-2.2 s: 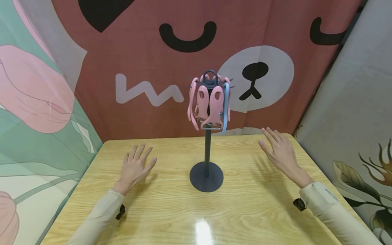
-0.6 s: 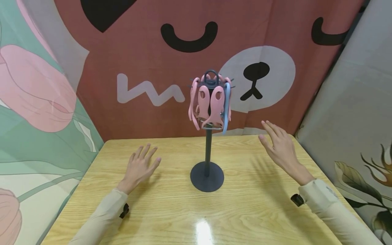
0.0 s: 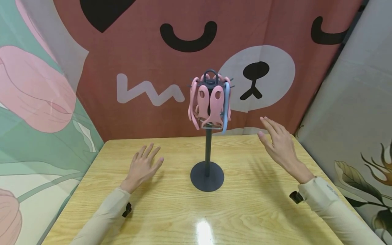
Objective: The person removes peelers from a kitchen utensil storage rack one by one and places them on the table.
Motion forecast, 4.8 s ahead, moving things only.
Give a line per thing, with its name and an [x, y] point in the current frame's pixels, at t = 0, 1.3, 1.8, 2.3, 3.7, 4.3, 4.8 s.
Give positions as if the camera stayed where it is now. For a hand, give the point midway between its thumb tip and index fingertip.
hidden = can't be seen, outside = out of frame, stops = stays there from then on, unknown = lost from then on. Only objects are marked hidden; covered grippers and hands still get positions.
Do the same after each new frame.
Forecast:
left hand: [162, 154] [169, 154] [171, 154] [173, 153] [182, 153] [189, 153] [196, 153]
right hand: [261, 125] [261, 119] [258, 116] [256, 115] [239, 112] [232, 111] [230, 111]

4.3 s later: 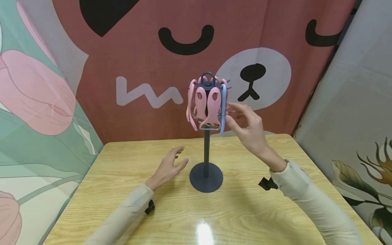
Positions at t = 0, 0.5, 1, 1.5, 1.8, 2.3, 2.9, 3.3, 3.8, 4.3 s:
blue peeler: [224, 108] [224, 108] [224, 108] [224, 108] [224, 109] [224, 108] [226, 106] [228, 106] [230, 106] [234, 107]
left hand: [188, 154] [195, 154] [202, 154] [209, 155] stops

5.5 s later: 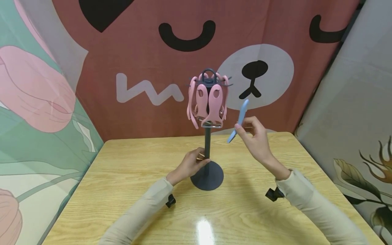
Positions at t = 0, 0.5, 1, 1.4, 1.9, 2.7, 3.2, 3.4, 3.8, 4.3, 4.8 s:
blue peeler: [240, 120] [237, 125] [236, 128] [234, 131] [233, 136] [230, 151] [229, 157] [229, 159] [229, 161] [229, 165] [229, 169]
right hand: [240, 126] [237, 130] [237, 133] [235, 137] [234, 142] [232, 154] [232, 161] [231, 163] [231, 164] [232, 169] [232, 173]

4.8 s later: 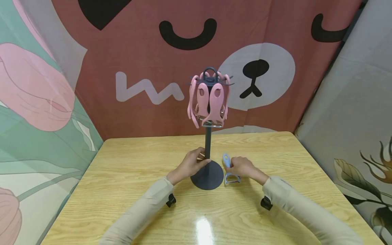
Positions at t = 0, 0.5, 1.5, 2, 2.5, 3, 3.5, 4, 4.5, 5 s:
right hand: [232, 173] [231, 175] [231, 175] [232, 172] [232, 170] [231, 165] [231, 160] [230, 152] [231, 141] [231, 136]

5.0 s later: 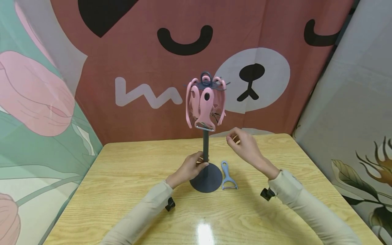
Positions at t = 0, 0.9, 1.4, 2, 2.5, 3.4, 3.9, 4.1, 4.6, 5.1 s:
right hand: [229, 138] [231, 130] [231, 125] [232, 117] [230, 111] [224, 109] [223, 108] stops

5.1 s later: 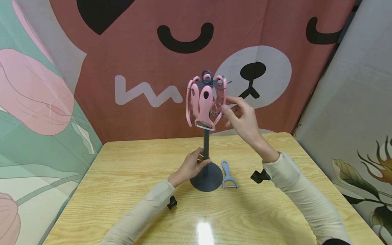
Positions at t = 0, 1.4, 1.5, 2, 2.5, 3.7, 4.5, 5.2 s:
pink peeler: [225, 101] [226, 100] [227, 100] [230, 98] [233, 99] [236, 106] [236, 112] [237, 117]
right hand: [224, 104] [228, 101] [228, 101] [231, 101] [234, 100] [238, 109] [238, 113] [239, 119]

